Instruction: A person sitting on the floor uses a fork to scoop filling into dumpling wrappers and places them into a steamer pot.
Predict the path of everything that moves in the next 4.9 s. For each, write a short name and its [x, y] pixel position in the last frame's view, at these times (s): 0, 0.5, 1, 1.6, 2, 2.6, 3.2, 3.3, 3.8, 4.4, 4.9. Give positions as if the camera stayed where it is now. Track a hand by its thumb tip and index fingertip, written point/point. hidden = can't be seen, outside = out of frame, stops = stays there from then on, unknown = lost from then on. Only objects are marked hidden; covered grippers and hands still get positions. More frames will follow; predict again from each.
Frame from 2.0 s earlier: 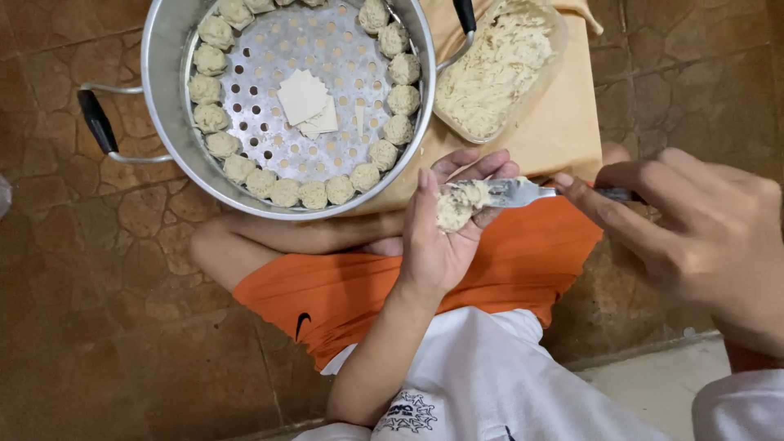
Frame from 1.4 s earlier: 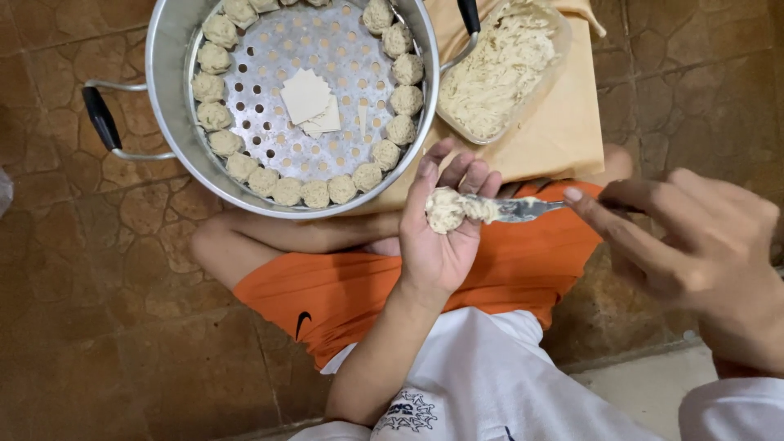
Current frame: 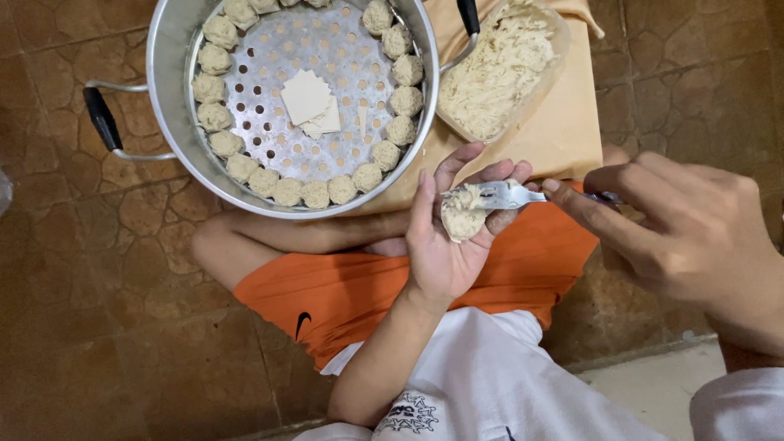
metal fork: [537, 197] [544, 199] [547, 197] [550, 199] [547, 205] [547, 212] [545, 207] [541, 209] [533, 216] [537, 219] [551, 225]
dumpling with filling: [462, 217] [460, 216] [459, 215] [455, 214] [453, 218] [449, 214] [440, 214] [435, 214] [421, 210] [433, 219] [441, 218]
left hand: [424, 172]/[478, 149] [444, 195]/[465, 153] [438, 197]/[465, 158] [432, 185]/[461, 165] [441, 176]/[464, 144] [436, 171]/[459, 138] [419, 186]/[448, 140] [421, 178]/[444, 144] [383, 170]/[425, 146] [426, 184]/[432, 151] [415, 176]/[444, 158]
right hand: [604, 189]/[556, 188] [604, 193]/[570, 190] [625, 194]/[569, 186] [606, 198]/[571, 189] [622, 201]/[565, 194] [620, 214]/[565, 201] [607, 215]/[564, 198] [603, 212]/[557, 201] [596, 212]/[546, 205] [594, 212]/[554, 207] [627, 217]/[571, 212]

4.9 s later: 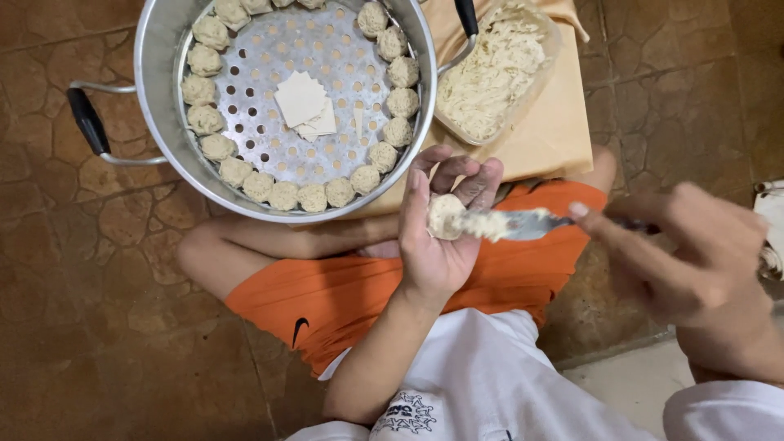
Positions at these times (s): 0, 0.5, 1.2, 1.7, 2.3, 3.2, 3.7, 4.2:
metal fork: [556, 222] [524, 230] [543, 239] [548, 239] [537, 222] [556, 223] [534, 236] [543, 231]
dumpling with filling: [446, 217] [455, 224] [445, 224] [431, 222] [426, 211] [430, 213] [437, 221] [445, 226]
left hand: [419, 176]/[448, 157] [443, 189]/[464, 165] [412, 195]/[471, 157] [419, 199]/[436, 172] [411, 172]/[431, 141] [413, 172]/[418, 145] [421, 180]/[426, 161] [426, 181]/[447, 167]
right hand: [630, 212]/[575, 208] [597, 225]/[539, 218] [610, 242]/[567, 231] [621, 235]/[568, 227] [598, 232]/[555, 214] [627, 226]/[578, 215] [605, 229]/[553, 226] [624, 219]/[558, 220]

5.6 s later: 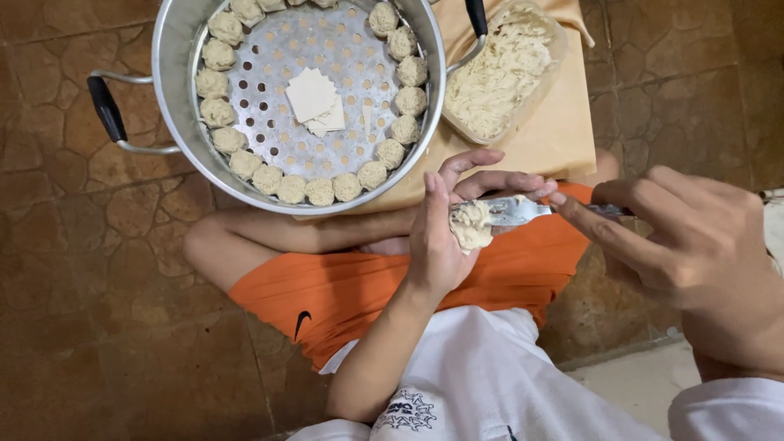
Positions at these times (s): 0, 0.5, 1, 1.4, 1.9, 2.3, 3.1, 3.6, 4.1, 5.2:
metal fork: [541, 209] [546, 203] [562, 212] [559, 211] [547, 207] [545, 219] [520, 235] [537, 229] [531, 233] [529, 221]
dumpling with filling: [468, 225] [463, 226] [459, 225] [444, 222] [442, 216] [444, 216] [438, 211] [439, 214] [455, 217] [452, 227]
left hand: [429, 175]/[497, 163] [422, 182]/[480, 151] [425, 182]/[473, 155] [397, 178]/[447, 145] [436, 172]/[443, 131] [422, 173]/[442, 130] [419, 168]/[426, 138] [416, 172]/[450, 138] [436, 169]/[467, 150] [427, 180]/[466, 160]
right hand: [614, 203]/[563, 205] [631, 208]/[565, 196] [658, 210]/[576, 198] [633, 211]/[576, 203] [617, 207]/[561, 198] [604, 225]/[563, 210] [548, 225]/[537, 226] [582, 221]/[561, 218] [587, 228]/[549, 224] [603, 216]/[550, 210]

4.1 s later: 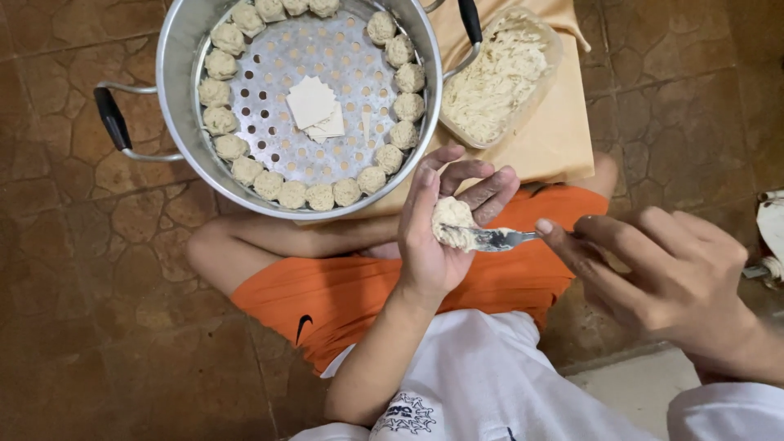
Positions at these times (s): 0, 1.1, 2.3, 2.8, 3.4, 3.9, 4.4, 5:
metal fork: [527, 236] [525, 224] [556, 223] [577, 224] [551, 228] [562, 224] [581, 219] [537, 246]
dumpling with filling: [452, 220] [449, 230] [453, 227] [456, 226] [466, 232] [464, 231] [463, 226] [464, 225]
left hand: [433, 173]/[463, 155] [424, 184]/[463, 164] [455, 183]/[470, 149] [455, 191]/[467, 151] [462, 190]/[480, 169] [447, 182]/[484, 169] [462, 187]/[480, 164] [459, 186]/[472, 169]
right hand: [582, 231]/[544, 226] [597, 218]/[545, 213] [640, 225]/[576, 211] [664, 223]/[601, 209] [608, 225]/[568, 219] [655, 216]/[581, 203] [661, 220]/[599, 203] [584, 234]/[553, 233]

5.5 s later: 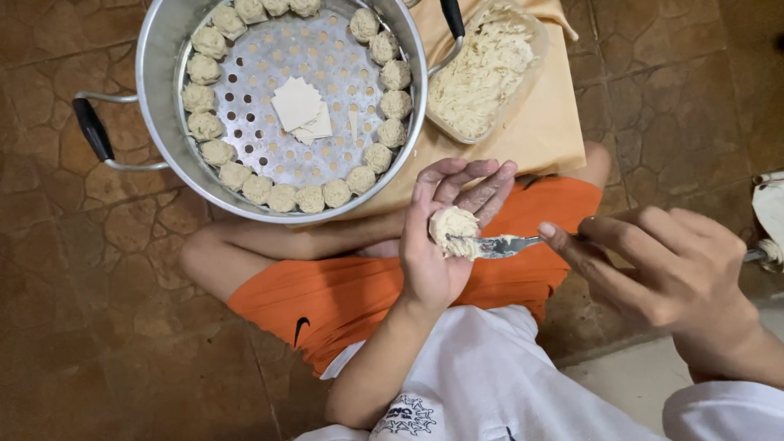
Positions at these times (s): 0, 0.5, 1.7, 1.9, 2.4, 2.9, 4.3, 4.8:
dumpling with filling: [452, 229] [442, 224] [424, 225] stops
left hand: [424, 184]/[464, 173] [430, 191]/[427, 163] [410, 185]/[421, 152] [409, 183]/[413, 156] [409, 201]/[420, 152] [409, 187]/[418, 159] [407, 194]/[415, 166] [417, 188]/[418, 155]
right hand: [570, 229]/[548, 228] [591, 244]/[554, 243] [597, 226]/[546, 221] [580, 231]/[545, 231] [580, 228]/[537, 225] [587, 232]/[524, 230] [581, 246]/[532, 237] [595, 238]/[544, 235]

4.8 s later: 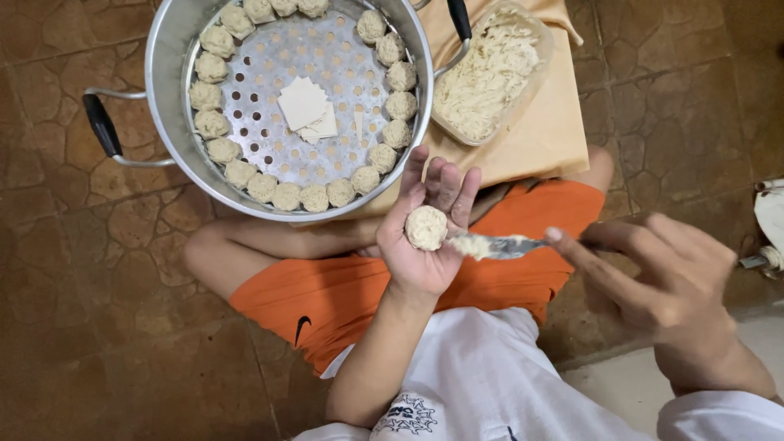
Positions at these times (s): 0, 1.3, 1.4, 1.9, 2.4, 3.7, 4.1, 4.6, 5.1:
metal fork: [534, 244] [530, 215] [530, 213] [564, 117] [516, 92] [486, 103] [485, 104] [502, 91] [506, 175]
dumpling with filling: [426, 228] [434, 226] [436, 225] [421, 216] [434, 200] [434, 182] [434, 181] [436, 182] [445, 190]
left hand: [421, 188]/[422, 154] [403, 172]/[450, 152] [430, 184]/[450, 151] [413, 183]/[425, 160] [426, 167]/[453, 153] [430, 150]/[460, 139] [430, 147]/[461, 136] [432, 150]/[461, 138] [433, 151]/[456, 125]
right hand: [599, 239]/[547, 236] [590, 211]/[541, 206] [599, 210]/[541, 202] [633, 126]/[604, 130] [529, 78]/[558, 101] [493, 90]/[519, 101] [491, 97]/[519, 103] [515, 82]/[539, 94] [559, 181]/[532, 176]

